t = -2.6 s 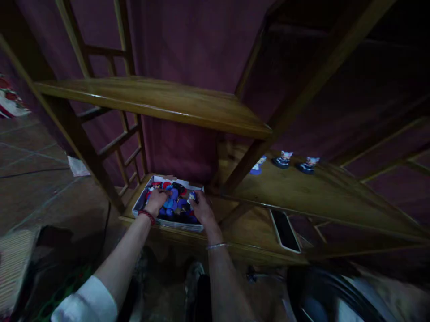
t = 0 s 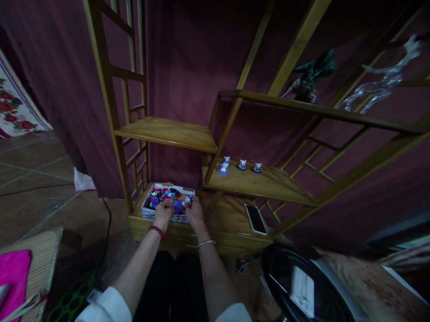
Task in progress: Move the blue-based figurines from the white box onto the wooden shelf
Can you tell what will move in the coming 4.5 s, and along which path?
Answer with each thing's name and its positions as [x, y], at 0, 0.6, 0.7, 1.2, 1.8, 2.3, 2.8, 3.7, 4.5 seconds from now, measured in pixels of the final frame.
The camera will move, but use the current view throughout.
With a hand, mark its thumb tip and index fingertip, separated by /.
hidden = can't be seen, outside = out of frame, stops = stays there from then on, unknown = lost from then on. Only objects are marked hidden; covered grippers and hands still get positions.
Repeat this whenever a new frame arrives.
white cat figurine with blue base: [187, 201] [188, 205] [188, 205] [190, 207] [190, 210] [191, 208] [190, 209] [185, 216] [188, 228]
left hand: [176, 207]/[175, 202] [175, 211]/[175, 206] [175, 212]/[176, 206] [174, 215]/[176, 208] [178, 217]/[177, 209] [182, 219]/[180, 208] [182, 220]/[180, 207] [173, 222]/[178, 210] [172, 231]/[177, 223]
right hand: [187, 203]/[188, 196] [187, 207]/[188, 199] [187, 208]/[189, 199] [189, 210]/[190, 202] [189, 212]/[190, 205] [190, 211]/[192, 204] [189, 211]/[190, 203] [186, 218]/[186, 208] [188, 231]/[190, 221]

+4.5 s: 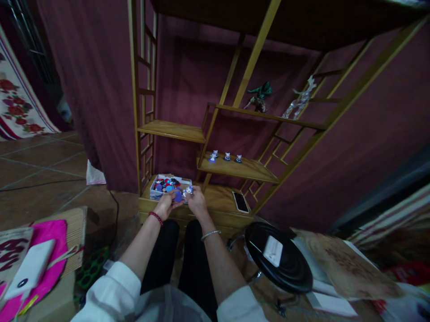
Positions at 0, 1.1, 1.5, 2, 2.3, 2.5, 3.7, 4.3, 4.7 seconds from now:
white cat figurine with blue base: [187, 192] [185, 202] stops
left hand: [177, 194]/[180, 190] [178, 203]/[181, 202] [179, 204]/[181, 202] [179, 206]/[183, 203] stops
right hand: [188, 193]/[189, 189] [186, 203]/[189, 199] [186, 204]/[189, 195] [187, 206]/[190, 197] [188, 206]/[191, 197] [188, 206]/[190, 197] [188, 207]/[189, 198] [188, 209]/[186, 200] [189, 208]/[185, 201]

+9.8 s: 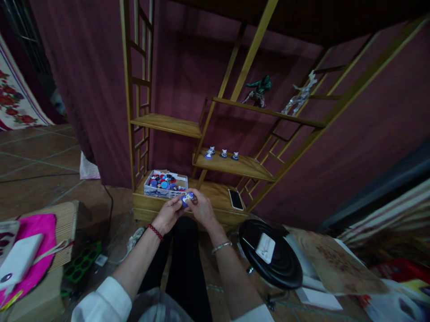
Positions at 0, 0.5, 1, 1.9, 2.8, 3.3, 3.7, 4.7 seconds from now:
white cat figurine with blue base: [187, 199] [189, 195] [194, 195] [213, 183] [222, 175] [225, 171] [226, 170] [230, 162]
left hand: [184, 202]/[186, 195] [187, 198]/[187, 191] [192, 198]/[194, 195] [211, 187]/[212, 183] [221, 177]/[221, 175] [223, 176]/[225, 172] [224, 174]/[226, 170] [228, 167]/[231, 163]
right hand: [189, 201]/[186, 193] [191, 197]/[191, 189] [194, 196]/[193, 191] [214, 185]/[213, 180] [223, 177]/[222, 171] [226, 174]/[225, 168] [227, 172]/[226, 167] [231, 164]/[230, 159]

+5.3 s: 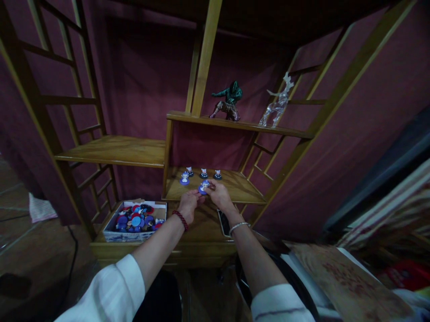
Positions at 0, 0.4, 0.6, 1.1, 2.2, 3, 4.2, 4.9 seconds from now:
white cat figurine with blue base: [204, 187] [203, 183] [202, 183] [201, 180] stops
right hand: [205, 189]/[203, 182] [204, 186]/[202, 180] [203, 185]/[201, 178] [202, 183]/[201, 177] [201, 181]/[200, 174] [200, 181]/[199, 173] [200, 182]/[199, 176] [203, 183]/[203, 175]

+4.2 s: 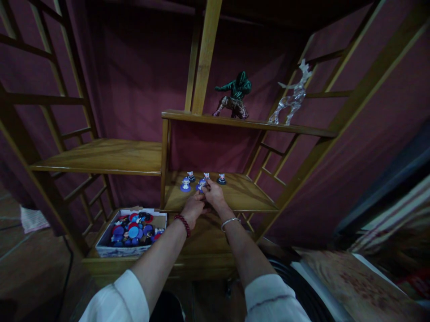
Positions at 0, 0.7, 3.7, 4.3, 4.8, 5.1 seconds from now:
right hand: [203, 188]/[201, 181] [205, 189]/[206, 179] [151, 232]/[148, 228] stops

